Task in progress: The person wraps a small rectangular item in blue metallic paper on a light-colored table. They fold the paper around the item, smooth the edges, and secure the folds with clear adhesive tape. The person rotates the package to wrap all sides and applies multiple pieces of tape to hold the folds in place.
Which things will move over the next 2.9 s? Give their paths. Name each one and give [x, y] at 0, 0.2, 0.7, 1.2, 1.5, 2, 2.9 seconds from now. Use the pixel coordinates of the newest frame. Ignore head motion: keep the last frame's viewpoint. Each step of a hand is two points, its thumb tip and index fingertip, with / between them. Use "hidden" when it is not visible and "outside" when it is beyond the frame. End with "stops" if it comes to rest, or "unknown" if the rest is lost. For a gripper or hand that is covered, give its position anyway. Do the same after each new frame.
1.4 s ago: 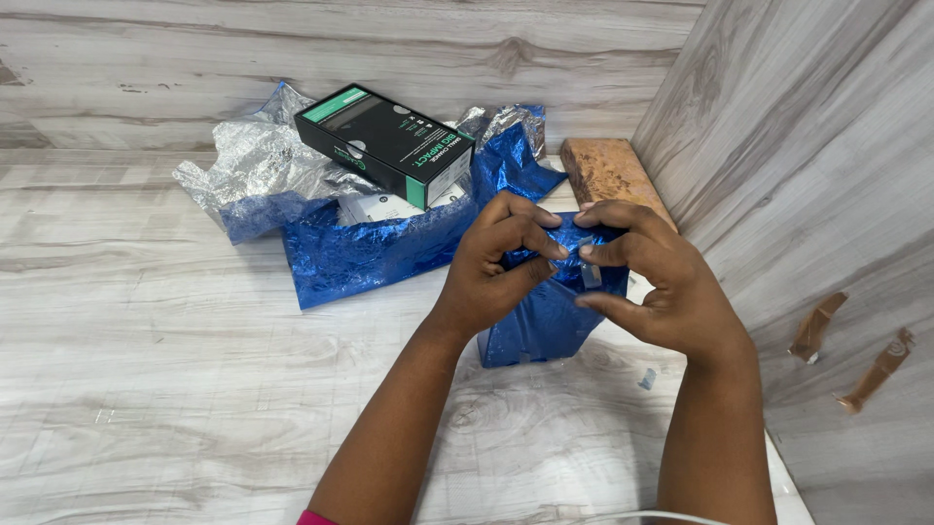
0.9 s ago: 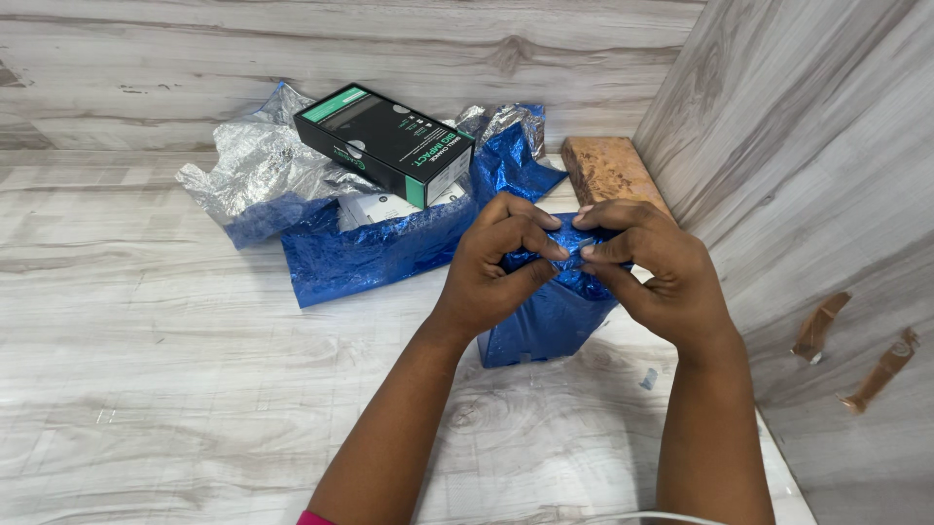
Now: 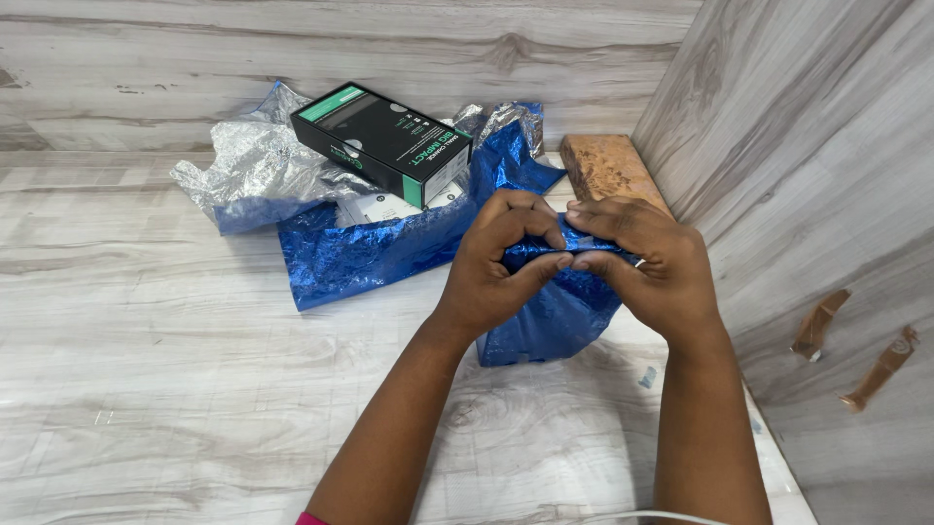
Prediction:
box wrapped in blue metallic paper: [552, 292] [554, 290] [489, 251] [472, 265] [469, 275] [486, 251] [521, 286]
left hand: [567, 262]/[558, 244] [567, 263]/[551, 241] [426, 193]/[407, 170] [382, 198]/[365, 165] [378, 200]/[363, 174] [407, 173]/[389, 159] [550, 258]/[527, 209]
right hand: [568, 265]/[572, 218] [577, 270]/[583, 198] [585, 284]/[577, 247] [547, 315]/[565, 296] [550, 333]/[531, 299] [598, 252]/[550, 223] [546, 282]/[542, 215]

